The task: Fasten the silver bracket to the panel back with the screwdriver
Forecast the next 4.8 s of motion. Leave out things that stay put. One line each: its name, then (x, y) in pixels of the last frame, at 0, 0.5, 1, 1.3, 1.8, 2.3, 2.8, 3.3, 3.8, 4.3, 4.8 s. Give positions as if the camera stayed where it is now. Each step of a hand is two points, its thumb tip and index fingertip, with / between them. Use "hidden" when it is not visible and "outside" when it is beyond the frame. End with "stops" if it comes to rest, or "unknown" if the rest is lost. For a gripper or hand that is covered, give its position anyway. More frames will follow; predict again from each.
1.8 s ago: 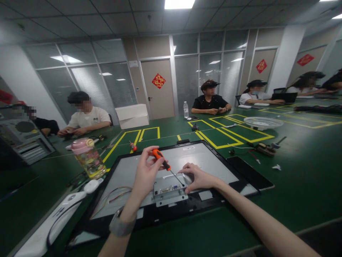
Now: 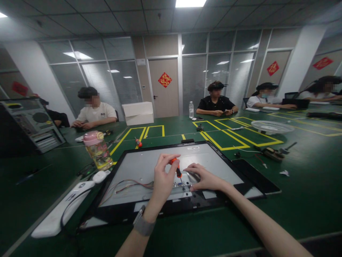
orange and black screwdriver: (177, 171) (174, 169) (174, 170) (175, 168) (174, 169) (174, 171) (175, 169) (175, 173) (177, 171) (183, 171) (185, 163)
left hand: (176, 160)/(180, 156) (168, 160)/(173, 154) (171, 160)/(173, 154) (169, 160)/(173, 153) (169, 160)/(173, 152) (172, 161)/(174, 154) (173, 162)/(176, 155) (175, 163)/(176, 156) (174, 162)/(177, 157) (164, 158)/(166, 149) (157, 188)/(158, 189)

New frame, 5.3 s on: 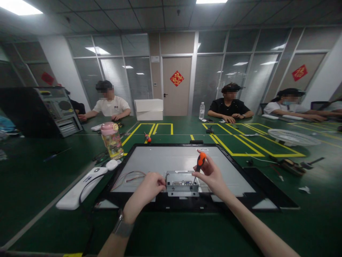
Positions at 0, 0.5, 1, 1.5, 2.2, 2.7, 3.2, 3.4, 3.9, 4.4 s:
left hand: (163, 187)/(166, 189) (159, 184)/(164, 186) (161, 185)/(165, 189) (160, 184)/(164, 189) (171, 188)/(174, 193) (168, 187)/(172, 192) (165, 189)/(168, 193) (163, 189)/(168, 193) (168, 189)/(171, 194) (172, 189)/(170, 194)
right hand: (193, 172)/(195, 154) (191, 173)/(201, 151) (198, 168)/(199, 150) (197, 169)/(199, 152) (202, 168)/(201, 153) stops

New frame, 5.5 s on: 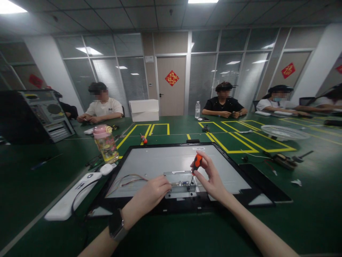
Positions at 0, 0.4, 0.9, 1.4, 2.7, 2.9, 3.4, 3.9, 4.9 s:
orange and black screwdriver: (196, 166) (196, 166) (195, 165) (192, 167) (188, 172) (187, 172) (182, 167) stops
left hand: (168, 189)/(172, 192) (170, 190)/(171, 194) (168, 190)/(169, 195) (171, 175)/(174, 175) (187, 161)/(194, 160) (188, 160)/(193, 158) (180, 155)/(186, 154) (182, 158)/(188, 151) (186, 165)/(187, 149)
right hand: (196, 171)/(197, 153) (196, 171)/(197, 153) (196, 170)/(197, 152) (189, 170)/(196, 149) (195, 191)/(189, 170) (195, 189)/(188, 170) unknown

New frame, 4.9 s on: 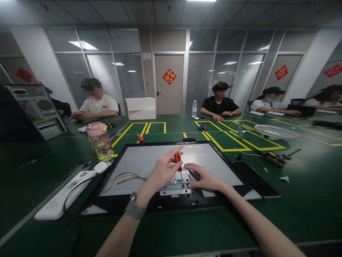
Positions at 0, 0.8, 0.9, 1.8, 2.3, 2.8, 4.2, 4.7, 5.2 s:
orange and black screwdriver: (179, 164) (151, 162) (153, 163) (155, 164) (160, 167) (159, 166) (151, 163) stops
left hand: (181, 163)/(183, 147) (154, 155)/(145, 148) (156, 157)/(148, 149) (157, 159)/(151, 150) (162, 165)/(159, 154) (161, 163)/(157, 153) (152, 157)/(146, 148) stops
right hand: (189, 188)/(183, 168) (188, 188)/(184, 169) (188, 188)/(185, 170) (188, 188)/(184, 170) (188, 188)/(184, 170) (188, 183)/(184, 166) (172, 182)/(170, 186) (169, 181)/(166, 183) (170, 185)/(164, 187)

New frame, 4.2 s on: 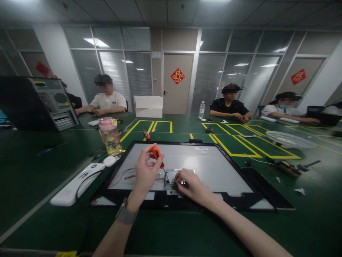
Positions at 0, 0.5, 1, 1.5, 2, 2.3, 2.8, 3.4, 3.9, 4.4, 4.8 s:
orange and black screwdriver: (160, 161) (161, 161) (161, 161) (161, 161) (161, 161) (161, 161) (162, 161) (167, 165) stops
left hand: (162, 156)/(156, 146) (163, 156)/(157, 146) (163, 156)/(157, 146) (163, 156)/(158, 146) (163, 157)/(158, 146) (163, 157)/(158, 146) (164, 157)/(159, 146) (169, 161)/(165, 150) stops
right hand: (179, 182)/(177, 186) (176, 181)/(173, 183) (177, 185)/(171, 186) (174, 187)/(173, 190) (175, 187)/(175, 191) (176, 187)/(176, 190) (173, 187)/(174, 190) (175, 188)/(175, 191) stops

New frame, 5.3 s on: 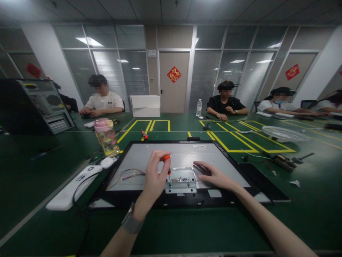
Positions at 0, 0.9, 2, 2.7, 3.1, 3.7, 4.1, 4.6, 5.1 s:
orange and black screwdriver: (168, 166) (162, 165) (163, 163) (162, 164) (162, 165) (167, 167) stops
left hand: (167, 160)/(170, 156) (157, 153)/(164, 151) (159, 152)/(163, 148) (158, 153)/(161, 149) (159, 154)/(161, 150) (165, 159)/(168, 150) (172, 162)/(171, 152) (166, 159)/(169, 151) (167, 159)/(169, 150)
right hand: (198, 176)/(194, 164) (194, 184)/(186, 169) (193, 190)/(186, 169) stops

